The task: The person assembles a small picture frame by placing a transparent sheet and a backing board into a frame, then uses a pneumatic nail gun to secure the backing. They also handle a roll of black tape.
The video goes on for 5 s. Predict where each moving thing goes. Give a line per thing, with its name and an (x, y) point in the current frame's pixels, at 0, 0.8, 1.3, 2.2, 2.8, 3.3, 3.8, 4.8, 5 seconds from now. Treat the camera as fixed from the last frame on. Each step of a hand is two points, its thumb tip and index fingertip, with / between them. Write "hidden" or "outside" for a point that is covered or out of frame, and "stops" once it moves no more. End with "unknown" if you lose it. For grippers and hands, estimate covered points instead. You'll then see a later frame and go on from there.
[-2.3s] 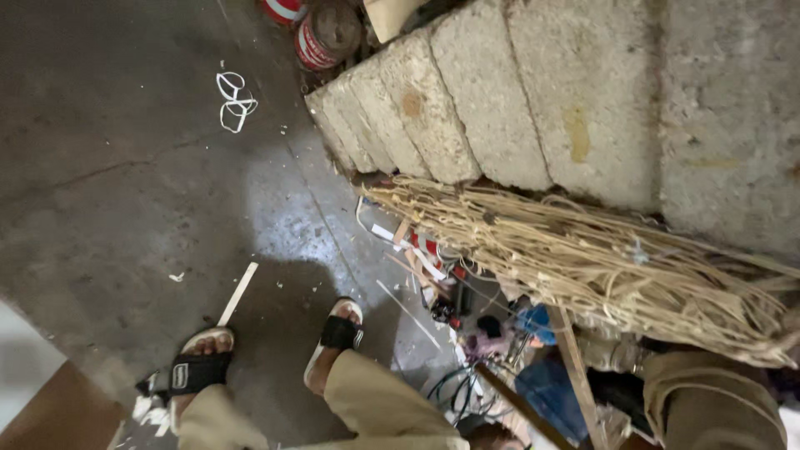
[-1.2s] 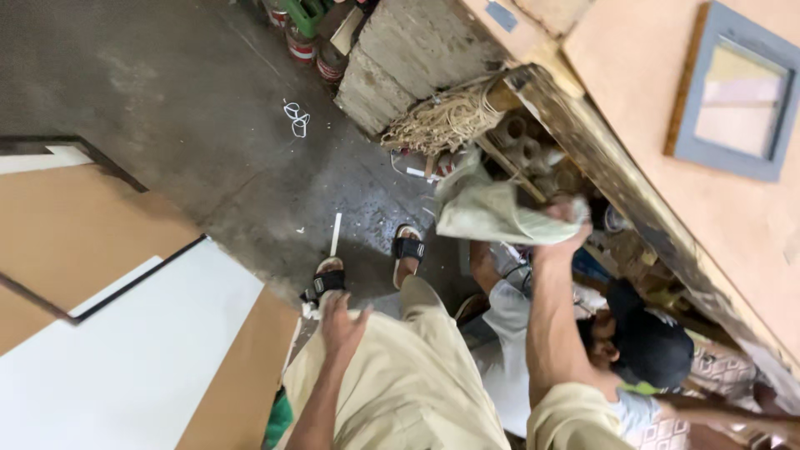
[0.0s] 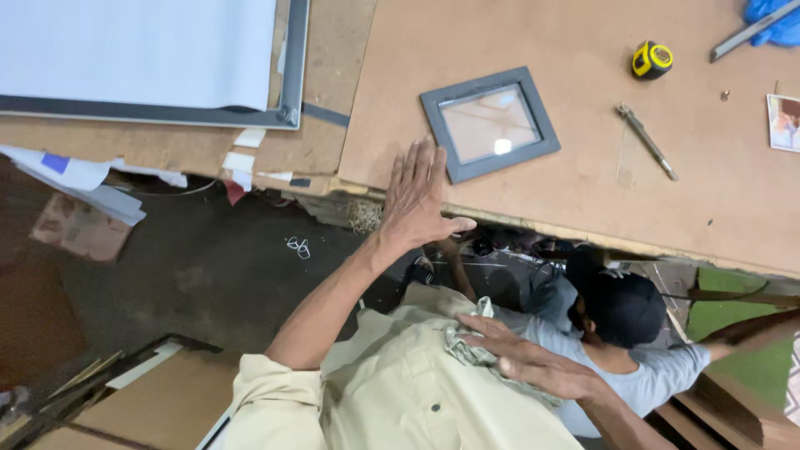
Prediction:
pale green cloth: (475, 340) (507, 140) (517, 147) (475, 145) (534, 165) (462, 153) (580, 129) (669, 82) (669, 82)
small picture frame: (490, 124) (496, 101) (495, 104) (500, 118) (490, 120) (498, 131) (494, 139) (476, 176) (481, 175)
left hand: (470, 227)/(441, 149) (456, 173)/(443, 102) (457, 175)/(442, 108) (453, 181)/(442, 109) (459, 178)/(441, 108) (458, 183)/(445, 110) (454, 189)/(444, 117) (473, 140)/(474, 122) (477, 144)/(473, 139)
right hand: (488, 372)/(462, 344) (470, 122)/(487, 99) (473, 124)/(490, 116) (460, 141)/(476, 119) (494, 134)/(518, 130) (485, 149)/(494, 124) (579, 141)/(571, 129) (565, 184)/(586, 171) (573, 182)/(590, 168)

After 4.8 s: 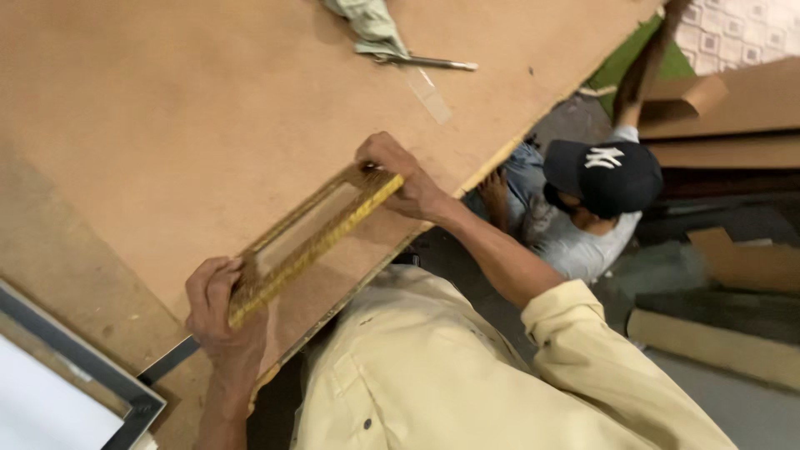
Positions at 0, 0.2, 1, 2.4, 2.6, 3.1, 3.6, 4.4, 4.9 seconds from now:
small picture frame: (312, 244) (320, 235) (323, 207) (316, 206) stops
narrow transparent strip: (428, 95) (428, 95) (428, 95) (412, 58) (418, 58) (339, 170) (356, 191) (506, 121) (511, 19)
left hand: (258, 273)/(238, 269) (266, 265)/(257, 274) (278, 262)/(233, 248) (283, 365)/(267, 339) (280, 360)/(269, 331) (284, 373)/(273, 339) (400, 372)/(399, 339) (490, 352)/(467, 318) (464, 349)/(441, 319)
right hand: (365, 189)/(364, 166) (366, 188)/(362, 164) (388, 186)/(393, 156) (427, 66)/(431, 54) (412, 84)/(429, 61) (364, 167)/(369, 139) (413, 273)/(414, 234) (519, 125)/(528, 109) (508, 60)/(544, 23)

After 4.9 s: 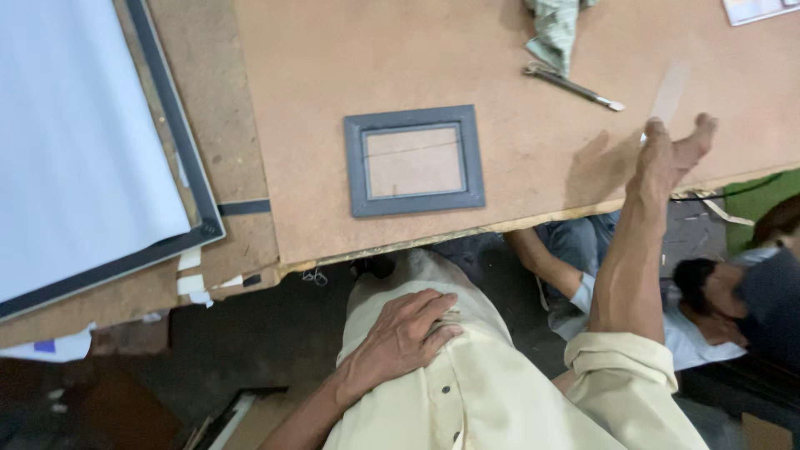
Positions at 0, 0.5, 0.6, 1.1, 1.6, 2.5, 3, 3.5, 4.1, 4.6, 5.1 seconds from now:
pale green cloth: (554, 30) (554, 30) (554, 30) (554, 30) (554, 30) outside outside stops
small picture frame: (414, 160) (414, 160) (414, 160) (414, 160) (414, 160) (414, 160) (414, 160) (414, 160) (414, 160) (414, 160) (400, 139)
narrow transparent strip: (666, 98) (639, 104) stops
group photograph: (760, 9) (760, 9) (760, 9) (760, 9) (760, 9) (760, 9) (696, 23) outside (645, 296) (444, 61) (408, 137)
left hand: (457, 335)/(453, 299) (405, 310)/(412, 275) (393, 305)/(404, 271) (398, 284)/(406, 256) (554, 286)/(543, 257) (507, 268)/(489, 244) (470, 305)/(457, 293) (524, 239)/(515, 219) (657, 264)/(621, 298) (411, 96)/(413, 94) (418, 203)/(395, 159)
right hand: (643, 130)/(697, 116) (435, 289)/(436, 259) (421, 306)/(430, 274) (470, 305)/(462, 253) (596, 129)/(595, 99) unknown

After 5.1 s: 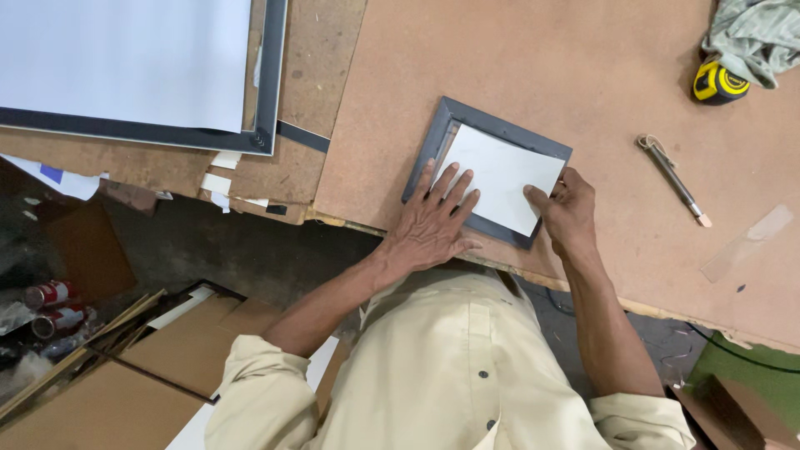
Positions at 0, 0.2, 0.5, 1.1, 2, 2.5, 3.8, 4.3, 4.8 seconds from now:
small picture frame: (488, 171) (500, 180) (488, 171) (450, 190) (469, 175) (469, 175) (487, 170) (476, 170) (484, 176)
group photograph: (500, 179) (499, 181) (489, 171) (468, 176) (468, 176) (468, 176) hidden hidden hidden
brown backing board: hidden hidden hidden outside (701, 216) (535, 186) (496, 168) (490, 169) (494, 175)
left hand: (478, 249)/(475, 193) (478, 241)/(470, 188) (477, 241)/(467, 184) (477, 267)/(451, 216) (649, 219)/(648, 201) (455, 221)/(454, 193) (484, 190)/(491, 144) (481, 185)/(486, 138) (496, 187)/(511, 148)
right hand: (528, 189)/(537, 176) (532, 198)/(565, 177) (506, 232)/(526, 194) outside (686, 275)/(690, 274) (559, 228)/(571, 213) (489, 232)/(507, 207) (499, 208)/(523, 180) (498, 200)/(523, 166)

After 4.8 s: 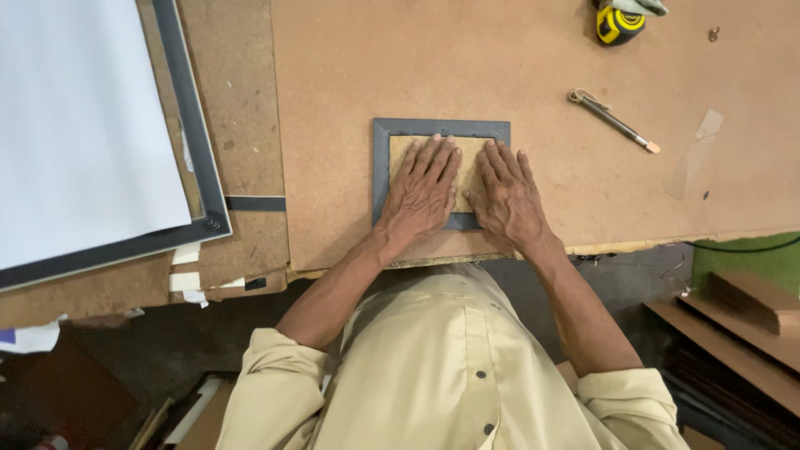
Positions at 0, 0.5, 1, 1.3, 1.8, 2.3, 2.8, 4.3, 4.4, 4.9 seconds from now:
small picture frame: (441, 174) (433, 195) (434, 192) (449, 186) stops
brown backing board: (450, 172) (450, 189) stops
left hand: (454, 184)/(456, 143) (417, 219)/(392, 185) (426, 248)/(402, 249) (499, 271)/(476, 268) (566, 342)/(557, 324) (540, 328)/(533, 313) (535, 319)/(528, 303) (512, 381)/(506, 375) (515, 382)/(511, 379) (494, 436)/(476, 433)
right hand: (461, 194)/(474, 155) (790, 233)/(788, 229) outside (787, 181)/outside (700, 178)/(714, 155) outside outside (691, 330)/(688, 311) (683, 346)/(674, 326) (683, 268)/(682, 257)

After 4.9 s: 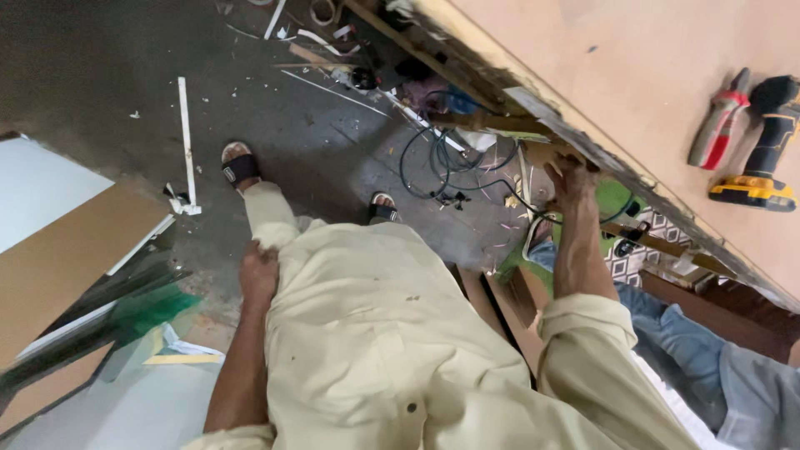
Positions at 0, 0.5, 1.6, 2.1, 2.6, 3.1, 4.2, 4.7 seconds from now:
yellow pneumatic nail gun: hidden hidden (556, 134) (549, 234) (460, 87) outside outside outside
left hand: (277, 245)/(261, 238) (309, 317)/(295, 313) (324, 292)/(308, 280) (518, 240)/(530, 181) (437, 5)/outside outside outside outside
right hand: (559, 164)/(565, 155) (558, 122)/(563, 117) (581, 144)/(583, 143) (554, 256)/(565, 239) (478, 131)/(512, 106) outside outside outside

